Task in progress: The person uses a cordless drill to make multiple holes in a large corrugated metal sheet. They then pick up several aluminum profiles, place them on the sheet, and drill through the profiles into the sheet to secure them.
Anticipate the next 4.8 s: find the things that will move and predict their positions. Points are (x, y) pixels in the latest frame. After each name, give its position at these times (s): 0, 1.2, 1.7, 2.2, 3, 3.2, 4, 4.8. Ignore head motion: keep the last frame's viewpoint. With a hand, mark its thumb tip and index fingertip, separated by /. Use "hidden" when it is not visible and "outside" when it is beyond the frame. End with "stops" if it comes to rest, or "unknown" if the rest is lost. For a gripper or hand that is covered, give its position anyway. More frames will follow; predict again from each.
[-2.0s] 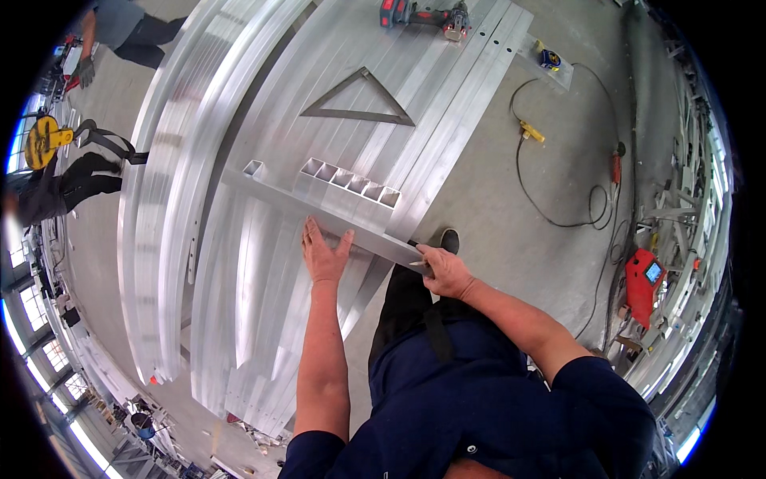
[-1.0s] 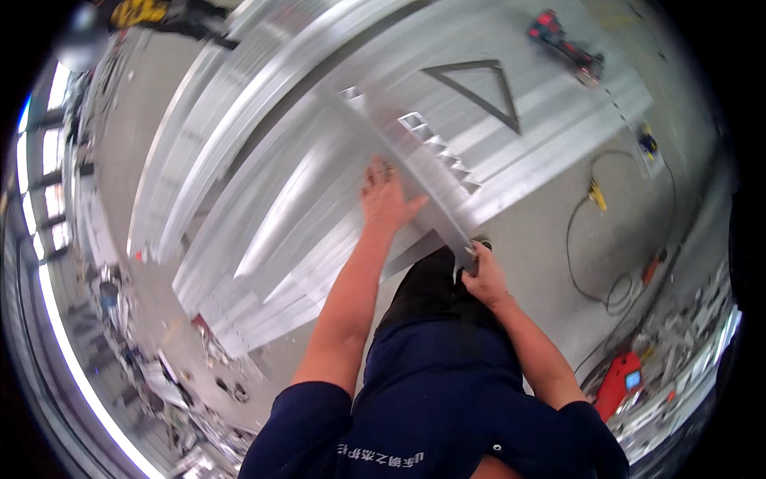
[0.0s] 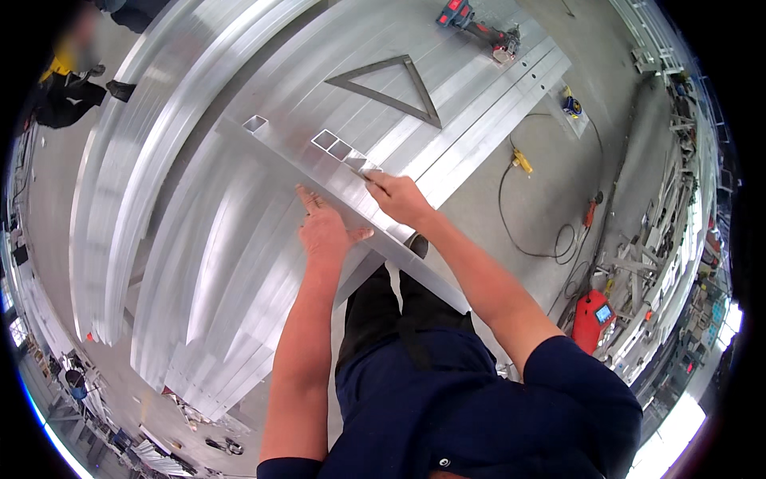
long square aluminum tube: (342, 213) (335, 210) (334, 212) (346, 215) (301, 255) (238, 281) (219, 252) (219, 252)
thin metal scribe: (361, 175) (386, 222) (321, 163) (411, 210) (512, 270) (506, 253) (461, 143) (466, 91)
left hand: (366, 235)/(308, 193) (369, 236)/(308, 195) (370, 236)/(308, 193) (367, 236)/(307, 194) (315, 250)/(310, 251) (227, 281)/(234, 276) (310, 253)/(312, 257) (397, 276)/(392, 280)
right hand: (374, 187)/(370, 179) (394, 236)/(399, 229) (334, 181)/(332, 175) (445, 276)/(445, 272) (508, 272)/(507, 266) (505, 259)/(506, 252) (467, 157)/(467, 154) (480, 43)/(470, 42)

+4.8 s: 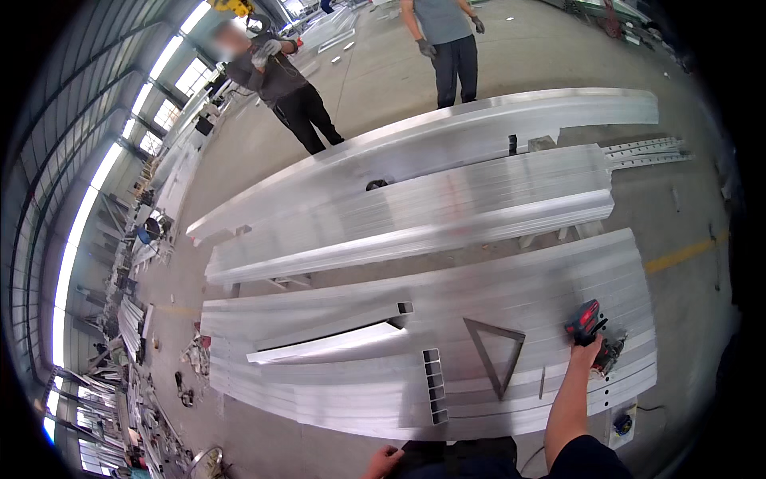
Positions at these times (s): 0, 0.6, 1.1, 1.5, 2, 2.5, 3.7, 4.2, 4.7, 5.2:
red and gray cordless drill: (596, 339) (486, 394) (397, 379) (391, 373) (387, 369) (387, 368) (373, 354) (378, 360) stops
left hand: (400, 453)/(396, 452) (398, 410)/(394, 406) (367, 358)/(361, 365) (367, 358)/(361, 366) (367, 359)/(361, 366) (366, 360)/(361, 366) (396, 368)/(396, 363) (401, 372)/(403, 367) (396, 365)/(400, 363) (407, 367)/(412, 364)
right hand: (597, 334)/(592, 327) (507, 411)/(519, 398) (422, 413)/(432, 402) (418, 409)/(426, 399) (416, 407)/(425, 397) (413, 406)/(422, 397) (423, 405)/(432, 397) (419, 398)/(432, 394) (429, 393)/(441, 390) (430, 392)/(442, 388)

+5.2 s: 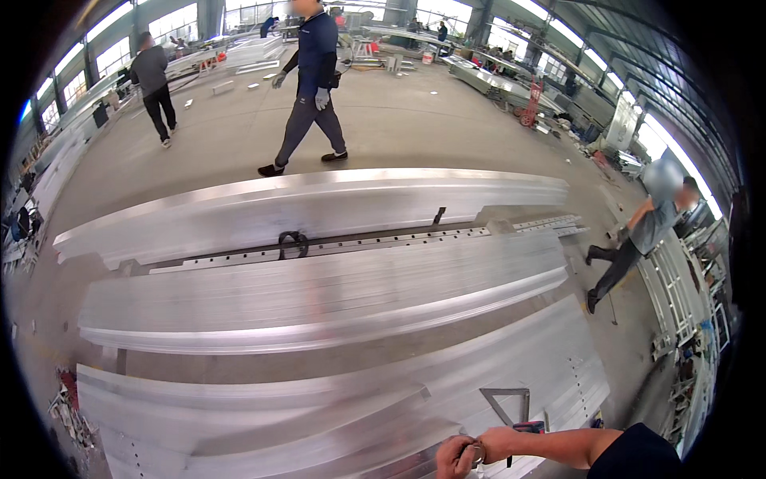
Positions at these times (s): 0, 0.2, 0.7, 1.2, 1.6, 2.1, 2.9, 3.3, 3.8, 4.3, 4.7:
red and gray cordless drill: (479, 450) (479, 450) (482, 447) (481, 452) (472, 442) (472, 451) (492, 462) (502, 476) (485, 476) (477, 474) (475, 467)
left hand: (474, 448)/(477, 443) (474, 448)/(475, 443) (484, 445)/(478, 443) (478, 453)/(475, 451) (477, 444)/(472, 442) (412, 448)/(404, 450) (449, 465)/(440, 453) outside/(479, 477) outside/(509, 468) (508, 477)/(505, 470) (506, 461)/(503, 457)
right hand: (481, 461)/(485, 454) (480, 462)/(483, 454) (480, 461)/(483, 453) (480, 466)/(487, 456) (482, 453)/(485, 448) (483, 464)/(481, 452) outside/(497, 469) outside outside outside outside/(490, 478)

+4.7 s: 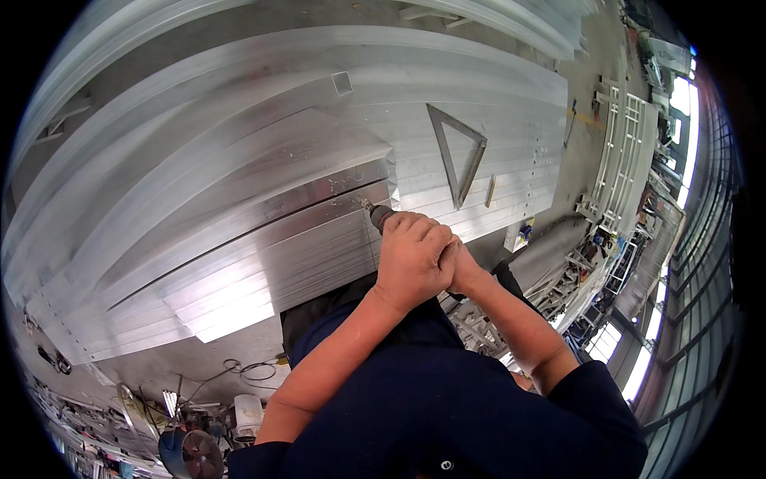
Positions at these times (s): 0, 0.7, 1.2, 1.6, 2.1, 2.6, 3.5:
left hand: (449, 248)/(448, 241) (441, 245)/(435, 238) (431, 237)/(421, 236) (427, 237)/(417, 236) (429, 229)/(416, 227) (429, 238)/(420, 236) (313, 194)/(298, 182)
right hand: (416, 266)/(413, 254) (414, 264)/(417, 248) (414, 254)/(424, 238) (415, 253)/(425, 237) (413, 251)/(425, 235) (414, 253)/(424, 237) (409, 263)/(421, 241)

